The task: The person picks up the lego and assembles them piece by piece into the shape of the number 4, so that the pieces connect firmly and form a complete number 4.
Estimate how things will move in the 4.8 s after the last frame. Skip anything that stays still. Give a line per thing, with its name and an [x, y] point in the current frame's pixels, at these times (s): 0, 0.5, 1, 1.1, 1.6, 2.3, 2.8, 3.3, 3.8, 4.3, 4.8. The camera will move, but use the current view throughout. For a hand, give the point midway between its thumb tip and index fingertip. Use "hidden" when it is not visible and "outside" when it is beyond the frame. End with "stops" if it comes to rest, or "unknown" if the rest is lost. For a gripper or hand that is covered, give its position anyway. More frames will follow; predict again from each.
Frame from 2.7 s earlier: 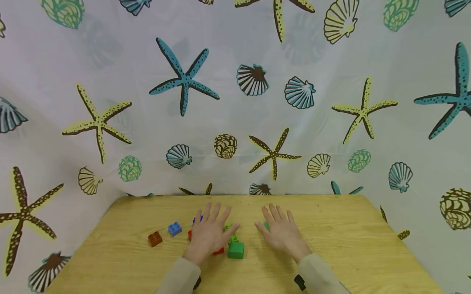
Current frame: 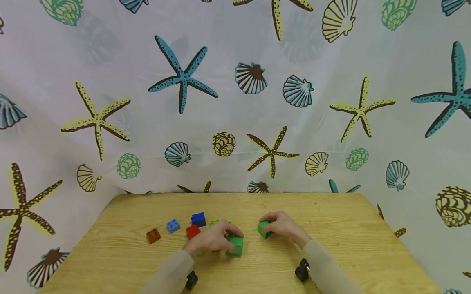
green square lego brick: [264, 229] [264, 229] [258, 232] [258, 232] [253, 237] [253, 239] [253, 239] [253, 241] stops
green square lego brick: [235, 247] [236, 237] [238, 226] [238, 224] [242, 222] [244, 221] [248, 224] [252, 229] stops
left hand: [228, 233] [229, 225] [230, 215] [230, 214] [232, 212] [234, 211] [237, 215] [241, 220] stops
right hand: [246, 217] [246, 218] [245, 222] [244, 221] [239, 225] stops

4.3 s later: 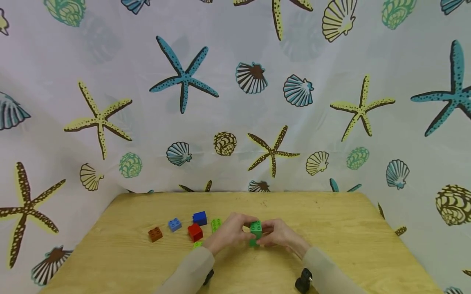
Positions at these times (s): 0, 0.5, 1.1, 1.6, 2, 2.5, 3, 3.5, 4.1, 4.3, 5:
long lime green lego plate: [232, 233] [232, 233] [232, 233] [232, 233] [232, 233] [232, 233] [232, 233] [232, 232] [237, 231] [237, 226] [239, 213]
left hand: [245, 222] [245, 222] [244, 220] [243, 218] [232, 217] [223, 217] [221, 221] [222, 225] [227, 221] [228, 219] [230, 206]
right hand: [241, 226] [241, 226] [240, 222] [241, 215] stops

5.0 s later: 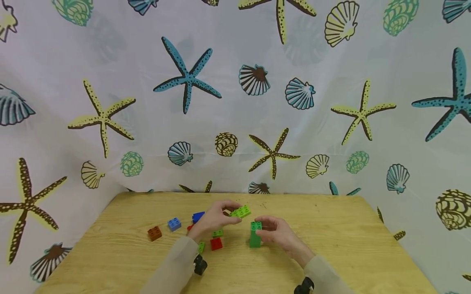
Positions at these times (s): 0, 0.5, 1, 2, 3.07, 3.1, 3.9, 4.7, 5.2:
long lime green lego plate: [241, 212] [248, 216] [253, 220] [253, 222] stops
left hand: [230, 206] [236, 209] [243, 212] [245, 214] [243, 214] [243, 214] [243, 215] [235, 213] [223, 210]

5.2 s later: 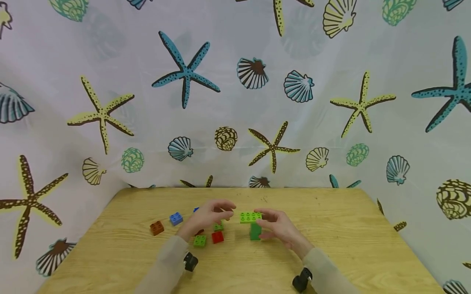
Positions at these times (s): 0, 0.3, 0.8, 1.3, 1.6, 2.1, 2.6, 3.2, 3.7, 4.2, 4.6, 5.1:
long lime green lego plate: [218, 226] [218, 226] [218, 226] [218, 226] [218, 217] [225, 222] [229, 222] [233, 215] [233, 216] [237, 216] [240, 216] [242, 217]
left hand: [223, 204] [217, 208] [207, 212] [207, 214] [208, 213] [214, 216] [220, 213] [223, 207] [225, 209] [230, 208] [233, 207] [236, 208]

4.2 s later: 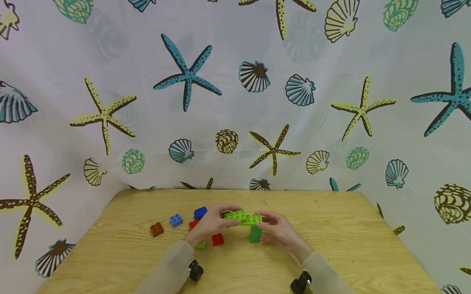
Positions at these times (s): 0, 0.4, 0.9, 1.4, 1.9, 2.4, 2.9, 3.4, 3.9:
left hand: [229, 209] [232, 208] [235, 209] [236, 208] [237, 207] [237, 207] [237, 207] [222, 200] [216, 215]

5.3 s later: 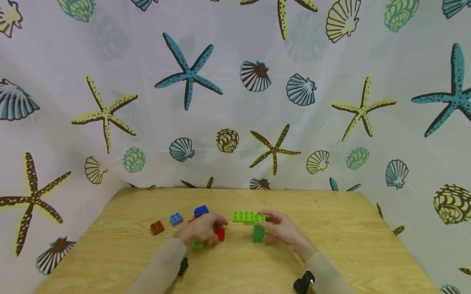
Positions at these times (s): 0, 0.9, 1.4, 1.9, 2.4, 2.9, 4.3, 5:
small flat red lego piece: [220, 234] [226, 222] [235, 223] stops
left hand: [212, 225] [219, 212] [227, 210] [229, 210] [230, 209] [230, 205] [229, 206] [224, 202]

